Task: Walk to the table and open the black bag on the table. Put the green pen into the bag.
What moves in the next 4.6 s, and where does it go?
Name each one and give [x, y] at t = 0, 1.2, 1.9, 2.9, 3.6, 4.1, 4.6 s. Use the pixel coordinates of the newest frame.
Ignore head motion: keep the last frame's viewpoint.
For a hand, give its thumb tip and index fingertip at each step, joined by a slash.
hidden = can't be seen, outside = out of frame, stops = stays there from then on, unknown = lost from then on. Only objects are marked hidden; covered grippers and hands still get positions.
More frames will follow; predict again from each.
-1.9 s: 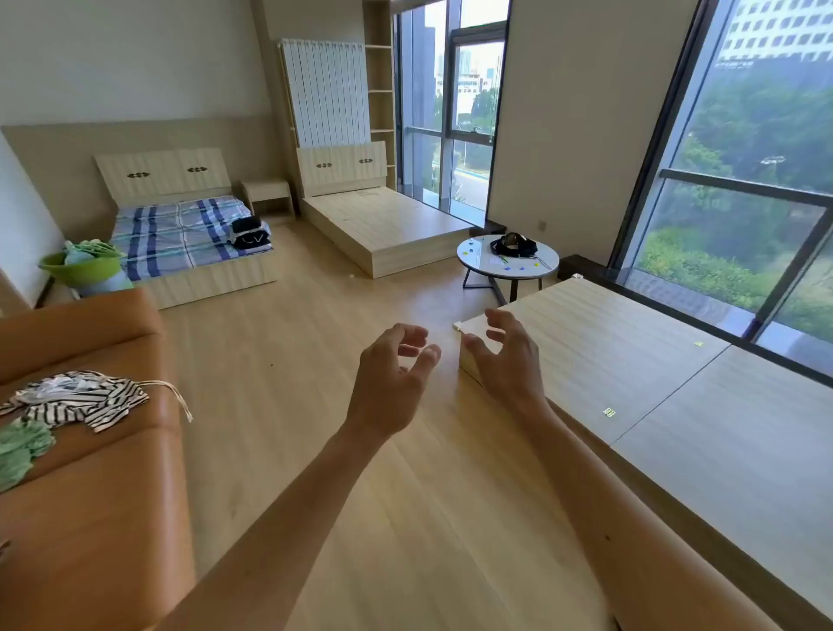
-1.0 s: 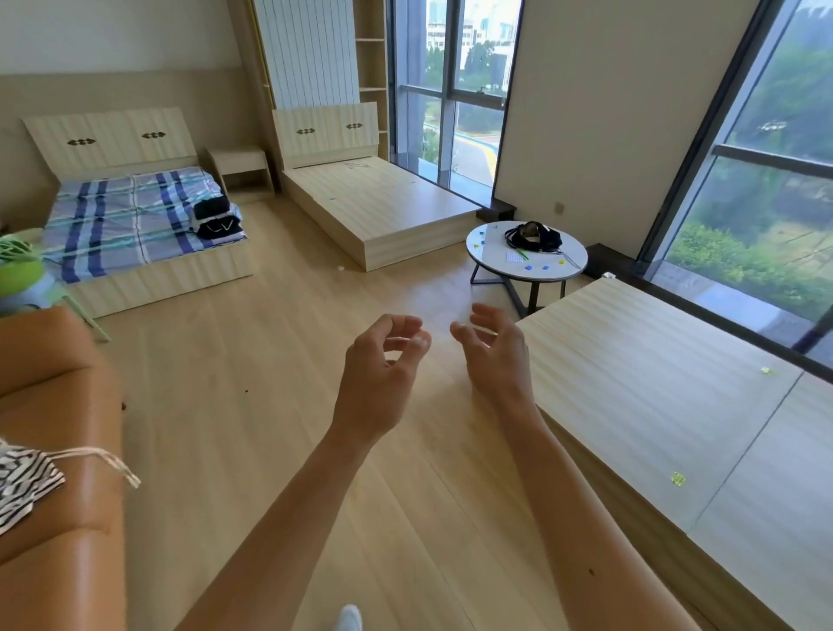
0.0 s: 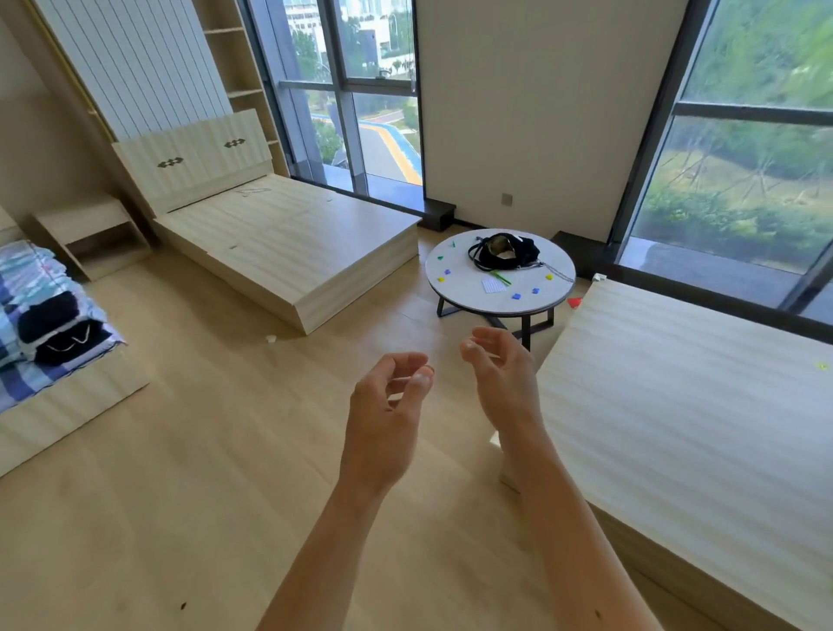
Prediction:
green pen: [500, 278] [500, 278] [500, 278] [497, 274] [503, 258] [502, 234] [502, 237]
left hand: [425, 370]/[433, 360] [449, 156]/[453, 159] [479, 156]/[481, 157] [489, 233]/[492, 234] [489, 244]/[494, 243] [495, 233]/[499, 227] [492, 232]/[503, 222]
right hand: [465, 341]/[470, 330] [467, 167]/[471, 168] [489, 167]/[493, 169] [499, 271]/[502, 270] [501, 258]/[501, 254] [501, 235]/[501, 232] [501, 248]/[499, 251]

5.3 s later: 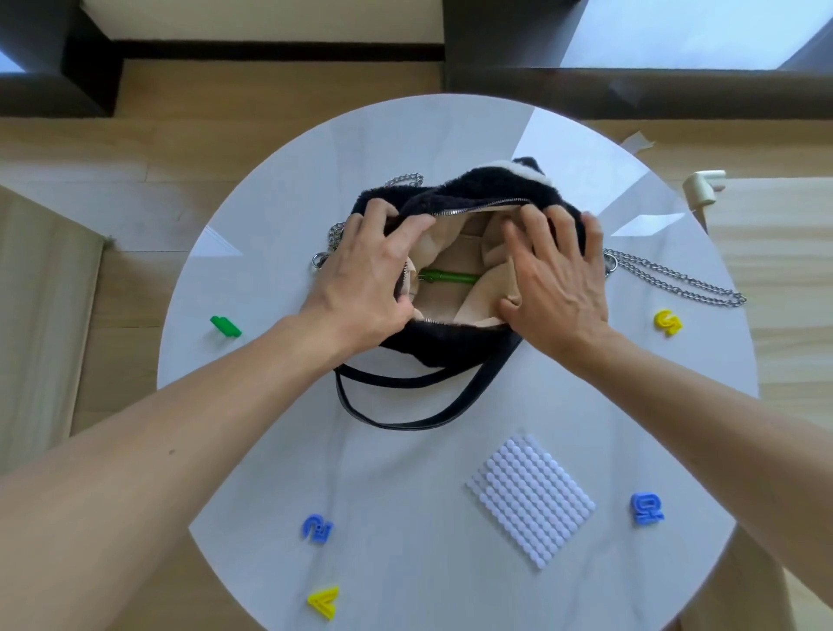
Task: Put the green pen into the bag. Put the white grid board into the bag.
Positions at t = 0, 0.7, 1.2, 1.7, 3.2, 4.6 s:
white grid board: [531, 501] [531, 501] [531, 501] [517, 510] [477, 315] [456, 289]
left hand: [401, 286]/[425, 216] [415, 311]/[407, 241] [413, 309]/[405, 256] [413, 312]/[405, 256] [412, 306]/[413, 251] [419, 316]/[419, 253]
right hand: [508, 307]/[517, 232] [538, 377]/[544, 349] [507, 533]/[543, 438] [531, 508]/[549, 485] [502, 307]/[506, 273] [570, 442]/[586, 392]

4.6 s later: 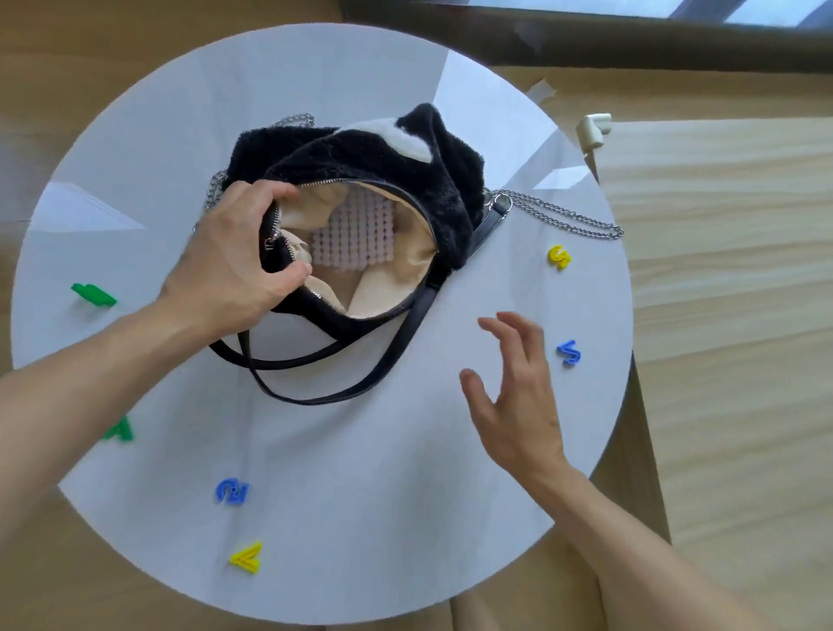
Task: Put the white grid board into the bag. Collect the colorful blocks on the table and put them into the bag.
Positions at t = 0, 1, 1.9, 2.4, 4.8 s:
blue letter block, zigzag shape: [569, 353] [540, 411] [546, 423] [553, 420] hidden
blue letter block, rounded shape: [232, 492] [232, 492] [237, 541] [251, 546] hidden
yellow V-shaped block: [246, 558] [246, 558] [246, 558] [266, 565] hidden
left hand: [308, 261]/[300, 193] [227, 317]/[215, 286] [245, 565]/[253, 553] [262, 596]/[264, 566] unknown
right hand: [469, 371]/[481, 324] [533, 422]/[534, 401] [539, 441]/[541, 419] [544, 429]/[544, 416] unknown

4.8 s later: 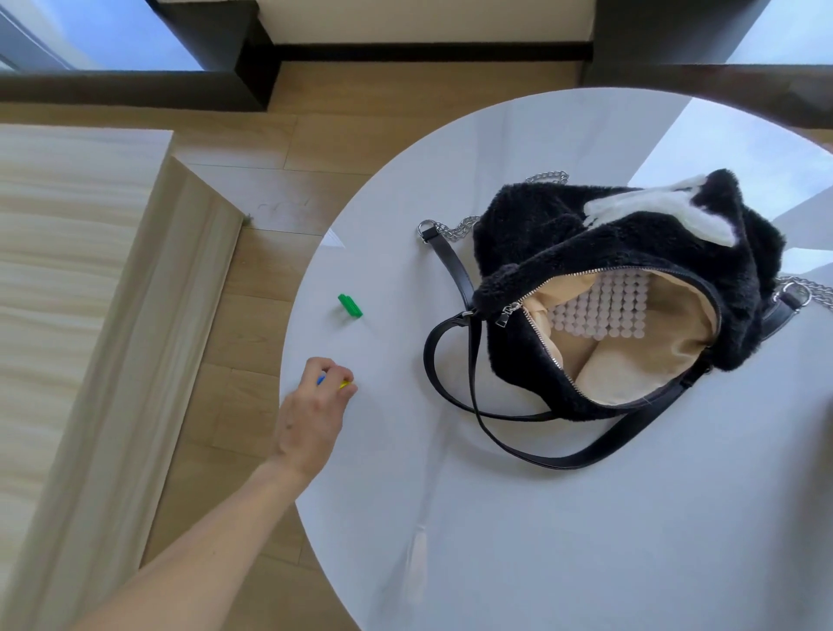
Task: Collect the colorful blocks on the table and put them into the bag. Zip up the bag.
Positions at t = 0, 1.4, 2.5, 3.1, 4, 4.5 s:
blue letter block, blocky shape: hidden [832, 463] [641, 334] hidden hidden hidden
blue letter block, zigzag shape: hidden [811, 449] [642, 327] hidden hidden hidden
yellow S-shaped block: hidden [791, 475] [609, 336] [612, 337] [612, 337] hidden
green straight block: [350, 306] [378, 335] hidden hidden hidden hidden

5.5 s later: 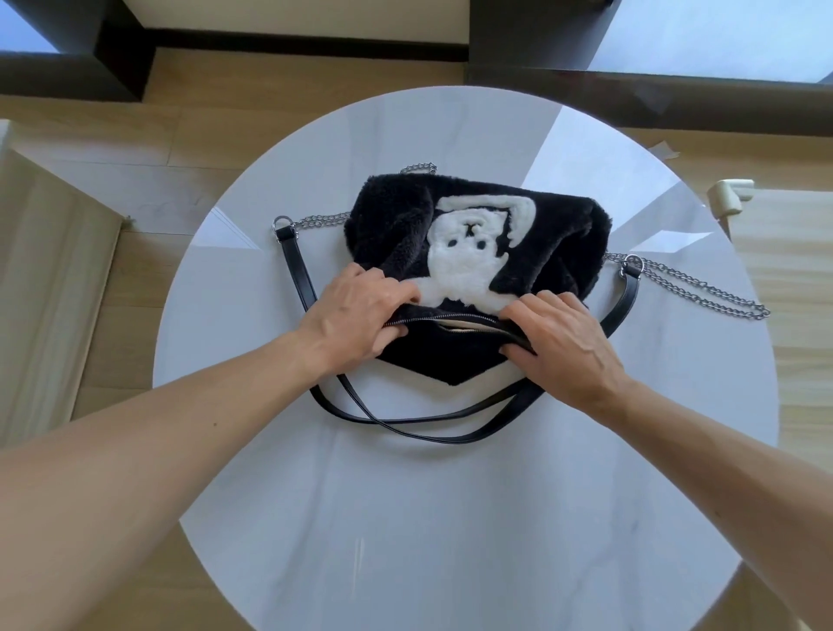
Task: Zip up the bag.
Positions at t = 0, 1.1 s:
left hand: [409, 326]/[413, 300] [424, 380]/[427, 327]
right hand: [507, 345]/[510, 329] [538, 377]/[526, 324]

